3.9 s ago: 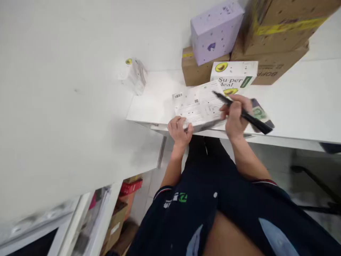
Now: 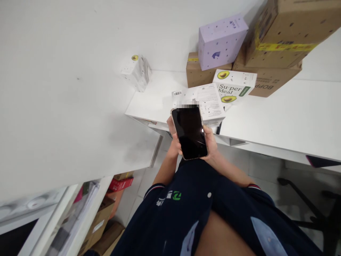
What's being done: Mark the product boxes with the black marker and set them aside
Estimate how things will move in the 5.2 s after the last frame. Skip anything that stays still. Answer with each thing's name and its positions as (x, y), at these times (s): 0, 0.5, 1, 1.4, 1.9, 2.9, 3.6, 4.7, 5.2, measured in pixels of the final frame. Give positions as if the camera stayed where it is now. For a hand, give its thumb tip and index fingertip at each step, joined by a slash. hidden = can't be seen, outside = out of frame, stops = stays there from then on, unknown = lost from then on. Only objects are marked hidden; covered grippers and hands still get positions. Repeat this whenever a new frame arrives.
large white product box: (201, 104) (201, 104) (200, 106) (198, 107) (198, 108) (251, 108) (294, 103) stops
black marker: (219, 127) (219, 127) (219, 127) (219, 127) (219, 127) hidden (219, 123) (200, 117) (200, 117)
smartphone with banknote in its case: (190, 132) (189, 133) (207, 131) (262, 125) (257, 127) hidden (256, 131) (229, 123) (231, 127)
right hand: (200, 123)/(181, 128) (199, 125)/(180, 127) (221, 126)/(198, 124) (253, 129)/(264, 121) (247, 127)/(252, 123) (264, 131)/(271, 114) (271, 133)/(285, 133) (225, 129)/(234, 121) (235, 129)/(240, 124)

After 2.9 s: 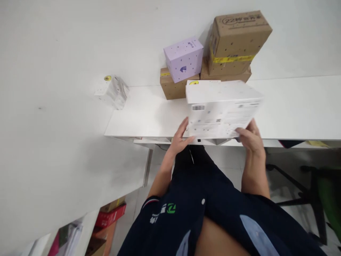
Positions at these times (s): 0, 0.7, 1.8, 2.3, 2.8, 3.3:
large white product box: (221, 110) (254, 100) stops
black marker: hidden (202, 127) (190, 121) stops
smartphone with banknote in its case: hidden (234, 128) (210, 125) stops
small white Super Meal box: (112, 92) (112, 92) (112, 92) (110, 92) (134, 114) (172, 126)
left hand: (194, 137)/(189, 120) (202, 124)/(201, 118) (150, 111)/(145, 107) (116, 99)/(104, 92) (132, 124)/(124, 118) (165, 138)/(152, 124)
right hand: (237, 128)/(239, 112) (246, 128)/(257, 125) (208, 132)/(214, 123) (216, 130)/(220, 125) (218, 128)/(221, 124) (188, 124)/(189, 115)

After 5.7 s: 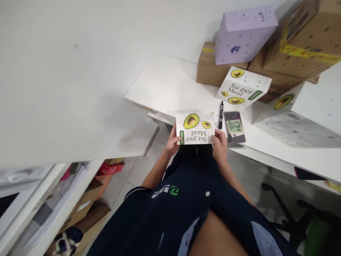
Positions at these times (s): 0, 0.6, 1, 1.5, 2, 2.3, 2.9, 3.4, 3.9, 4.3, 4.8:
black marker: (221, 114) (221, 114) (221, 114) (221, 114) (221, 114) (221, 114) (219, 113) (239, 99) (213, 80) (208, 86) (211, 89)
small white Super Meal box: (196, 129) (197, 124) (198, 120) (191, 110) (191, 108) stops
left hand: (183, 138)/(180, 122) (185, 138)/(177, 118) (184, 134)/(174, 114) (188, 119)/(180, 94) (189, 119)/(177, 91) (188, 119)/(178, 90) (188, 118)/(178, 89) (193, 110)/(185, 93) (192, 110)/(187, 105) stops
right hand: (213, 136)/(213, 132) (210, 132)/(213, 125) (212, 129)/(220, 117) (210, 127)/(213, 120) (229, 131)/(244, 123) (225, 132)/(239, 123) (217, 123)/(216, 115) (240, 103)/(251, 101) (227, 80)/(222, 77) (213, 78)/(206, 86) (214, 83)/(207, 94)

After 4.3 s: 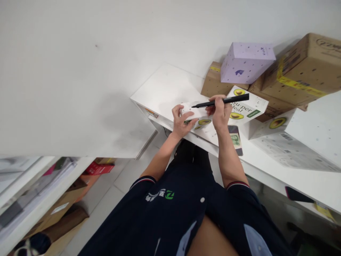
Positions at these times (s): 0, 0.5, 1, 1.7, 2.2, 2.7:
black marker: (221, 101) (224, 103) (224, 103) (242, 124) (212, 128) (214, 127)
right hand: (220, 93)/(212, 100) (220, 98)/(212, 106) (217, 97)/(212, 106) (240, 119)/(237, 117) (214, 130)/(210, 121) (224, 143)/(238, 135)

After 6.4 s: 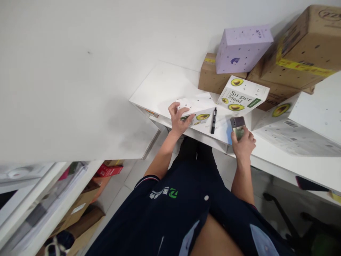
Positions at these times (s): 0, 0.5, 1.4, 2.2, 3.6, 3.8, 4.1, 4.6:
small white Super Meal box: (195, 110) (196, 109) (142, 79) (148, 66) stops
small white Super Meal box: (242, 96) (242, 96) (242, 96) (228, 92) stops
purple product box: (242, 49) (242, 49) (242, 49) (242, 49) (229, 70) (193, 109) (192, 118) (191, 118)
left hand: (194, 115)/(187, 110) (197, 118)/(190, 98) (148, 94)/(131, 93) (169, 121)/(169, 119) (198, 93)/(202, 82) (175, 121)/(175, 111) (173, 118)/(175, 115) unknown
right hand: (232, 133)/(242, 127) (229, 129)/(235, 124) (226, 131)/(227, 128) (235, 96)/(242, 92) (229, 84)/(250, 62) (204, 118)/(213, 102) (205, 122)/(206, 116) (206, 121)/(206, 116)

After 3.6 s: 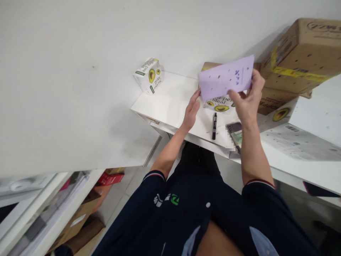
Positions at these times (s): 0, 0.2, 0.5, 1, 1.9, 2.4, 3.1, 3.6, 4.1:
black marker: (214, 126) (214, 126) (214, 126) (214, 126) (214, 126) (214, 126) (214, 126) (216, 128) (224, 128)
purple product box: (226, 79) (193, 116) (192, 125) (192, 125) (199, 119) stops
left hand: (197, 101)/(201, 91) (176, 128)/(176, 119) (174, 126)/(176, 122) unknown
right hand: (227, 92)/(246, 71) (204, 125)/(213, 110) (205, 129)/(207, 122) (206, 128)/(207, 122) (206, 132)/(207, 126) (208, 125)/(207, 123) (208, 126)/(206, 125) (212, 130)/(213, 121) (226, 128)/(221, 125)

